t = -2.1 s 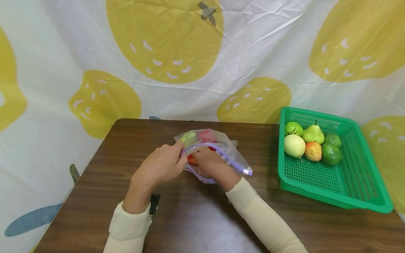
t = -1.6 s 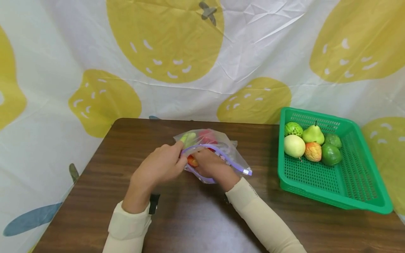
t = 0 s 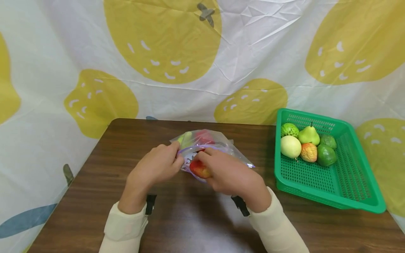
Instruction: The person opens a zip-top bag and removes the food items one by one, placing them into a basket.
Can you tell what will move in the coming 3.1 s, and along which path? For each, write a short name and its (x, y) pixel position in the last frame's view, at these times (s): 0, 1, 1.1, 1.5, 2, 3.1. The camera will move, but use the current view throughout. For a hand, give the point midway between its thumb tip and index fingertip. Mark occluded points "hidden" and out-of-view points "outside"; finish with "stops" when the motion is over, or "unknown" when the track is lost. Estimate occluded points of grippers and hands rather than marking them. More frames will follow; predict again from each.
clear zip-top bag with purple zipper: (210, 148) (202, 155) (203, 155) (208, 155) stops
red-yellow wax apple: (201, 169) (219, 155) (221, 155) (242, 147) (272, 138) (293, 144)
right hand: (199, 168) (210, 152) (213, 153) (234, 147) (261, 139) (282, 143)

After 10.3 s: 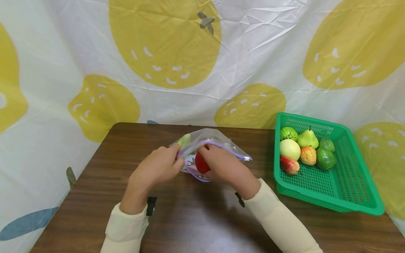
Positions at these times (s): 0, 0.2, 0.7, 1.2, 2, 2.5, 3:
clear zip-top bag with purple zipper: (209, 145) (208, 143) (205, 143) (196, 148) (209, 154) stops
glossy red apple: (203, 162) (203, 164) (204, 166) (209, 163) (257, 145) (291, 142) (311, 147)
right hand: (199, 160) (200, 162) (198, 164) (204, 163) (249, 146) (282, 143) (301, 147)

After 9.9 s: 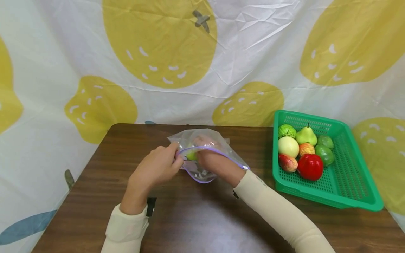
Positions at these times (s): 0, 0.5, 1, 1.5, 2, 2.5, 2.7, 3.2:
light green chayote: (192, 154) (195, 159) (194, 162) (198, 163) (210, 164) (250, 147) (271, 143) hidden
right hand: (196, 149) (199, 153) (197, 160) (199, 162) (209, 162) (246, 147) (265, 143) unknown

